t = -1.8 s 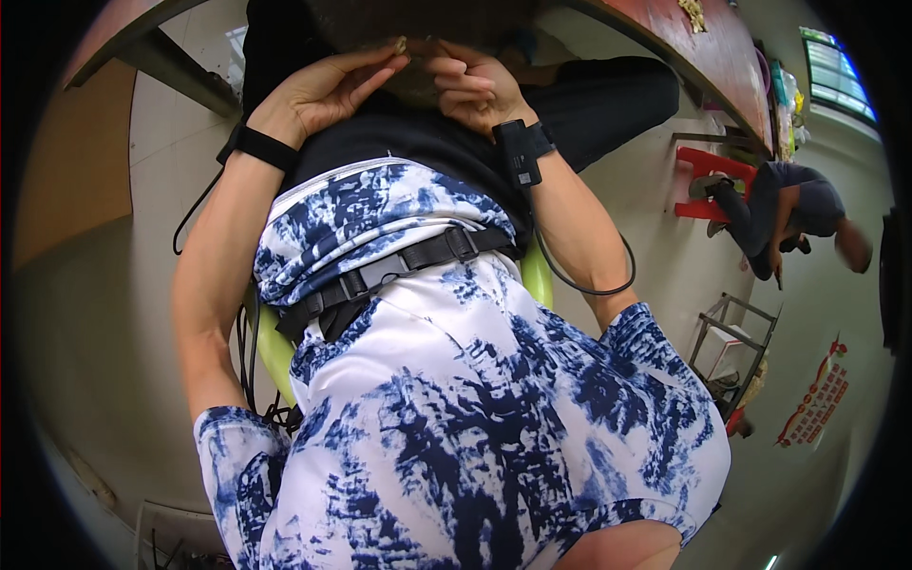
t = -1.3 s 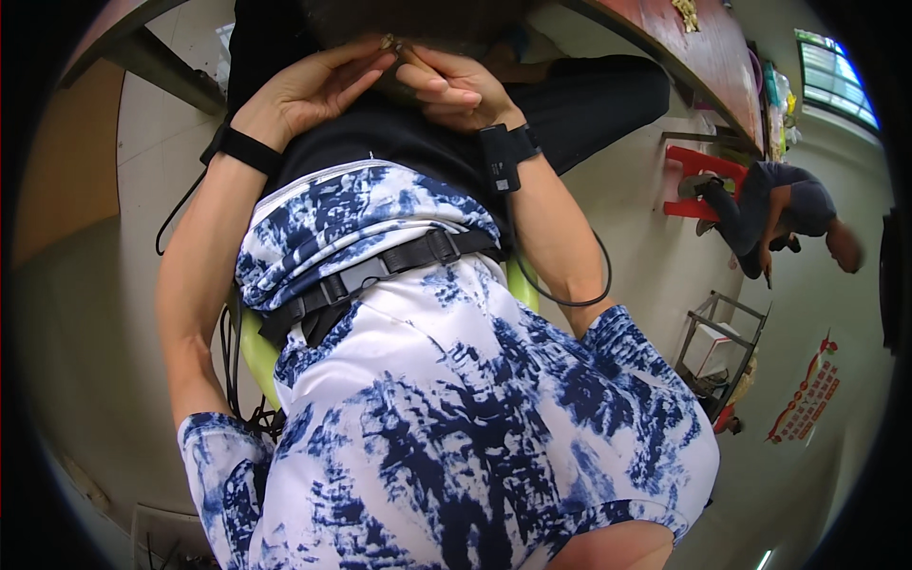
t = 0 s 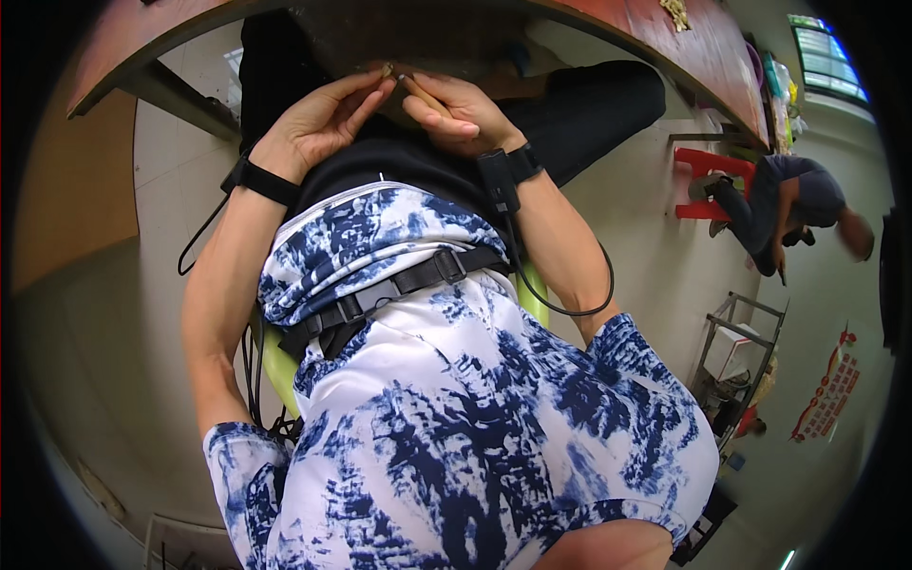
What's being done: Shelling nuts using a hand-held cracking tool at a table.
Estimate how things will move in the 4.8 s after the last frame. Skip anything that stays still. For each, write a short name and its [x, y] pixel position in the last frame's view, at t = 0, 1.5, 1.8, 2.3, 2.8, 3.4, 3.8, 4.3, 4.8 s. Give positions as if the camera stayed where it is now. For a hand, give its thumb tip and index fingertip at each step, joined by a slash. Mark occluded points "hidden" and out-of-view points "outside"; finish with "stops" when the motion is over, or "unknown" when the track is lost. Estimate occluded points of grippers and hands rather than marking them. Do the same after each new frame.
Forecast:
small wooden-handled peeling knife: [425, 95] [425, 75] [427, 75] [430, 75] [431, 105] [434, 112] [424, 111] stops
pale cashew nut: [389, 68] [377, 71] [387, 75] [367, 64] [382, 71] [386, 79] stops
left hand: [367, 74]/[380, 71] [344, 72]/[370, 62] [367, 78]/[389, 73] [352, 70]/[366, 60] [367, 75]/[382, 71] [375, 86]/[387, 87] stops
right hand: [426, 74]/[392, 81] [438, 63]/[399, 63] [465, 59]/[438, 47] [435, 45]/[385, 46] [433, 85]/[391, 67] [433, 90]/[389, 81] [422, 88]/[378, 80] [425, 73]/[387, 76] [425, 83]/[385, 86]

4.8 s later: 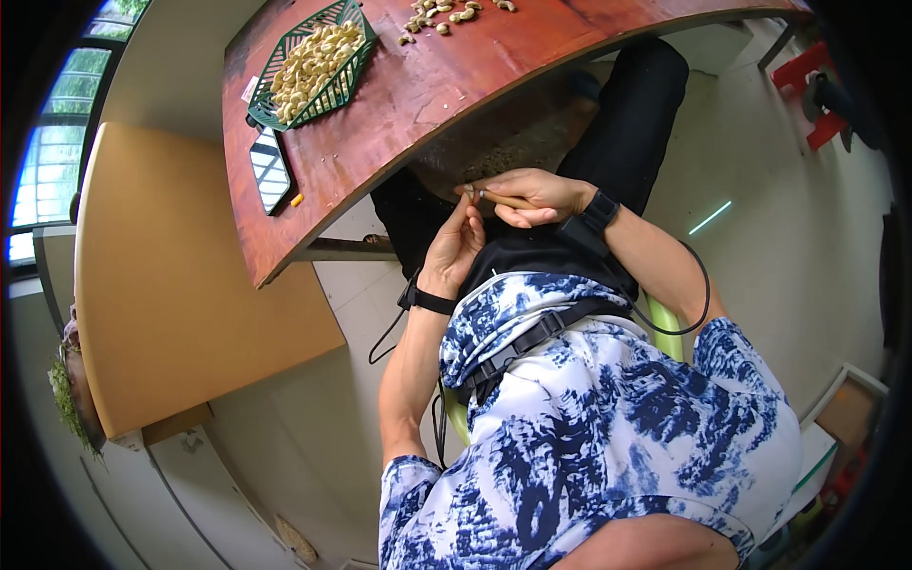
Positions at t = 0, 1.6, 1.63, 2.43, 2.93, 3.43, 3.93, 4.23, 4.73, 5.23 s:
pale cashew nut: [469, 190] [475, 191] [475, 191] [488, 225] [495, 215] hidden hidden hidden hidden hidden
left hand: [462, 197]/[473, 195] [468, 195]/[474, 190] [467, 195]/[473, 191] [481, 230]/[488, 213] [485, 219]/[496, 210] [468, 230]/[480, 228] [501, 255]/[509, 247] [528, 265]/[533, 268] [536, 278]/[546, 275] [533, 262]/[539, 264]
right hand: [494, 182]/[469, 198] [500, 180]/[469, 187] [500, 179]/[469, 188] [502, 156]/[473, 172] [506, 163]/[476, 175] [483, 178]/[465, 195] [490, 169]/[471, 181] [505, 181]/[490, 187] [537, 203]/[525, 211] [533, 203]/[533, 222]

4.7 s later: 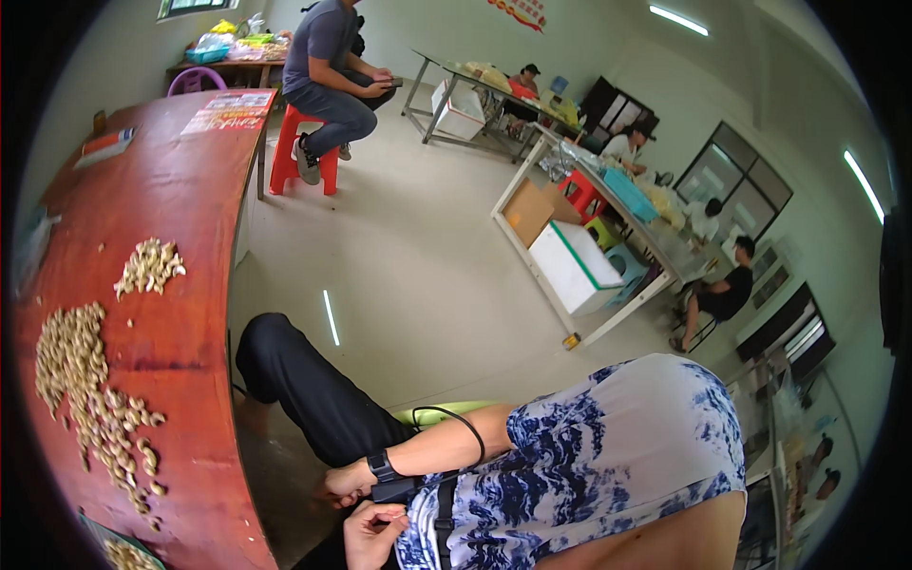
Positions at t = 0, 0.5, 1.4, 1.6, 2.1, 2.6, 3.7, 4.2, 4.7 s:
pale cashew nut: hidden hidden hidden hidden hidden [400, 533] outside [328, 557] [296, 541]
left hand: [402, 521]/[400, 513] [390, 522]/[391, 518] [398, 534]/[397, 530] [389, 533]/[389, 530] [376, 520]/[374, 519] [415, 541]/[403, 536] outside outside [307, 553]/[297, 545]
right hand: [315, 498]/[320, 510] [313, 500]/[332, 506] [303, 498]/[311, 510] [289, 493]/[287, 503] [280, 488]/[283, 496] [317, 507]/[316, 516] [283, 495]/[285, 507] [292, 501]/[289, 511] [260, 468]/[264, 491]

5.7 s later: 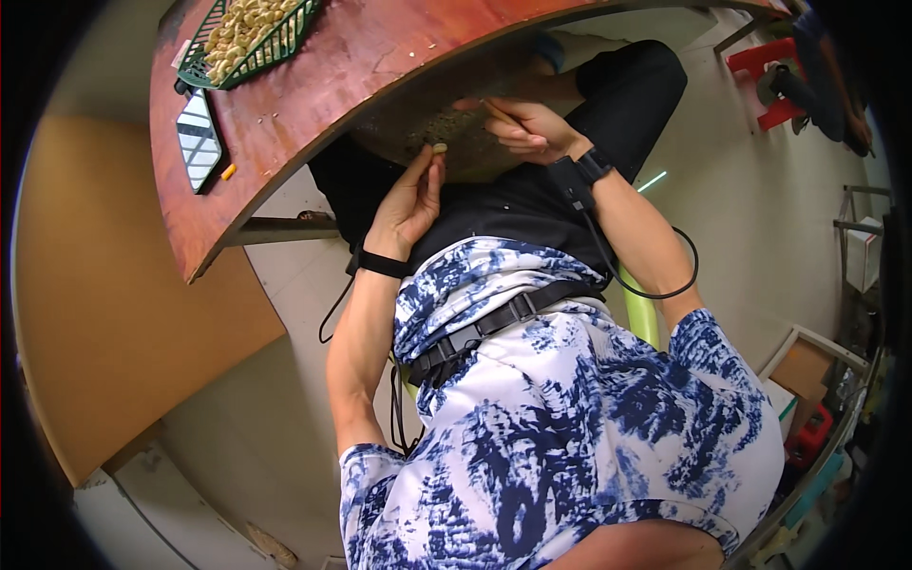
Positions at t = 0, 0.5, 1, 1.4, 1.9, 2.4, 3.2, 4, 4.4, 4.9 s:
small wooden-handled peeling knife: [502, 115] [496, 121] [503, 110] [513, 119] [506, 128] [500, 137] [479, 168] [493, 170] stops
pale cashew nut: [439, 147] [439, 154] [432, 154] [423, 158] [434, 155] [446, 151] [435, 155] [449, 162] stops
left hand: [423, 152]/[430, 148] [426, 151]/[442, 149] [420, 155]/[434, 144] [409, 155]/[425, 142] [430, 154]/[446, 136] [431, 161]/[443, 152] [422, 159]/[432, 153] [435, 164]/[446, 161] stops
right hand: [496, 97]/[460, 111] [495, 103]/[472, 121] [505, 93]/[480, 105] [510, 104]/[485, 110] [499, 113]/[463, 123] [492, 119]/[459, 135] [472, 150]/[434, 153] stops

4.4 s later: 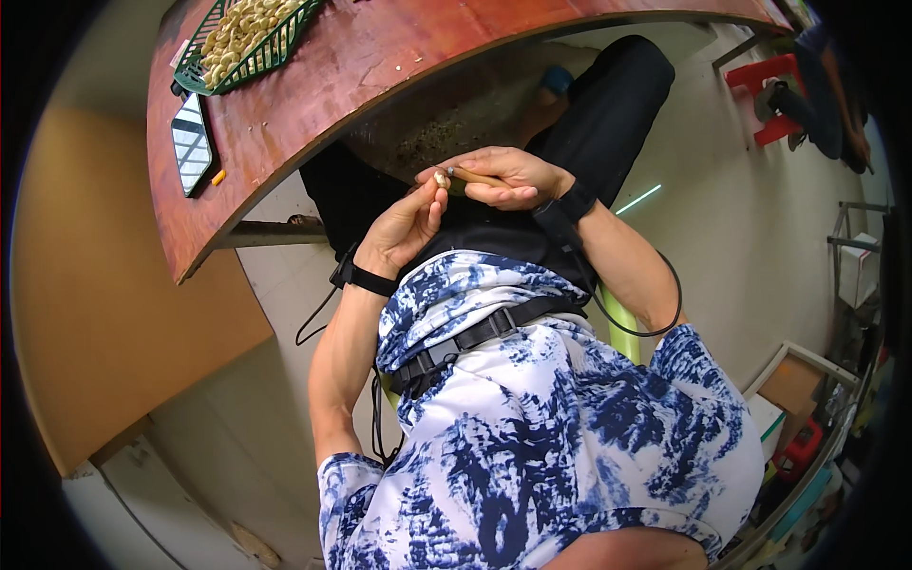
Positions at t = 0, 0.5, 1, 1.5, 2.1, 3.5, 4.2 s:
pale cashew nut: [442, 180] [437, 178] [428, 180] [424, 172] [418, 176] [422, 163] [425, 167]
left hand: [425, 181]/[435, 178] [424, 180]/[433, 178] [412, 180]/[423, 178] [410, 174]/[421, 171] [409, 179]/[416, 175] [410, 165]/[423, 161] [412, 175]/[424, 168]
right hand: [466, 167]/[430, 174] [465, 168]/[426, 171] [456, 168]/[420, 172] [458, 160]/[422, 167] [454, 165]/[417, 171] [457, 149]/[424, 167] [457, 164]/[418, 161]

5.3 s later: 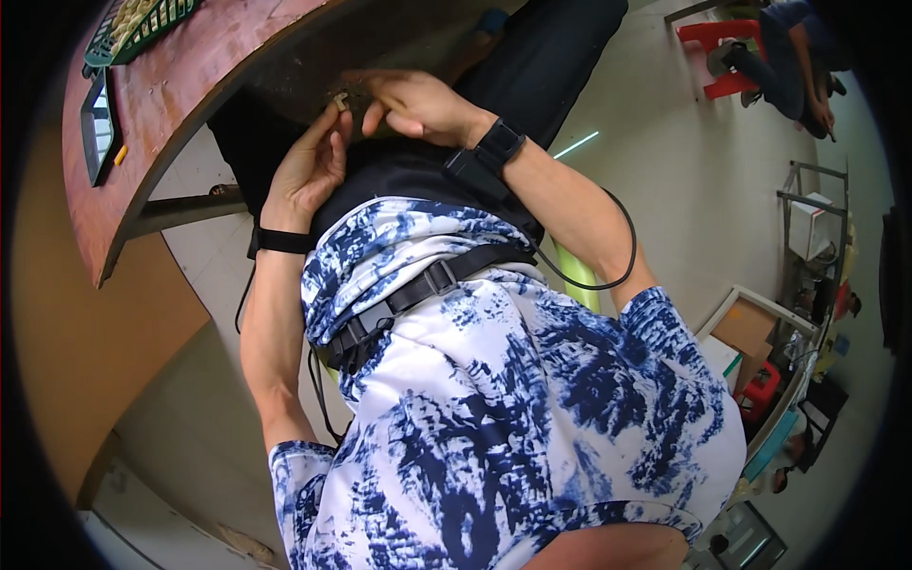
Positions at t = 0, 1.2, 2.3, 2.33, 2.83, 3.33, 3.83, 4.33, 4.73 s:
small wooden-handled peeling knife: [390, 103] [374, 111] [376, 121] [377, 121] [387, 114] [383, 110] [396, 89] [388, 94] hidden
pale cashew nut: [341, 101] [332, 104] [333, 116] [333, 116] [340, 112] [337, 110] [333, 110] [307, 111] [313, 112]
left hand: [324, 114]/[332, 106] [320, 114]/[331, 107] [324, 118]/[336, 111] [324, 118]/[335, 111] [327, 118]/[337, 111] [322, 115]/[332, 109] [314, 117]/[329, 98] [287, 112]/[315, 101] [291, 115]/[313, 103]
right hand: [376, 82]/[342, 82] [363, 88]/[340, 117] [373, 100]/[334, 113] [373, 98]/[334, 111] [378, 94]/[342, 108] [376, 90]/[341, 106] [391, 60]/[345, 77] [381, 64]/[341, 86] [386, 66]/[346, 89]

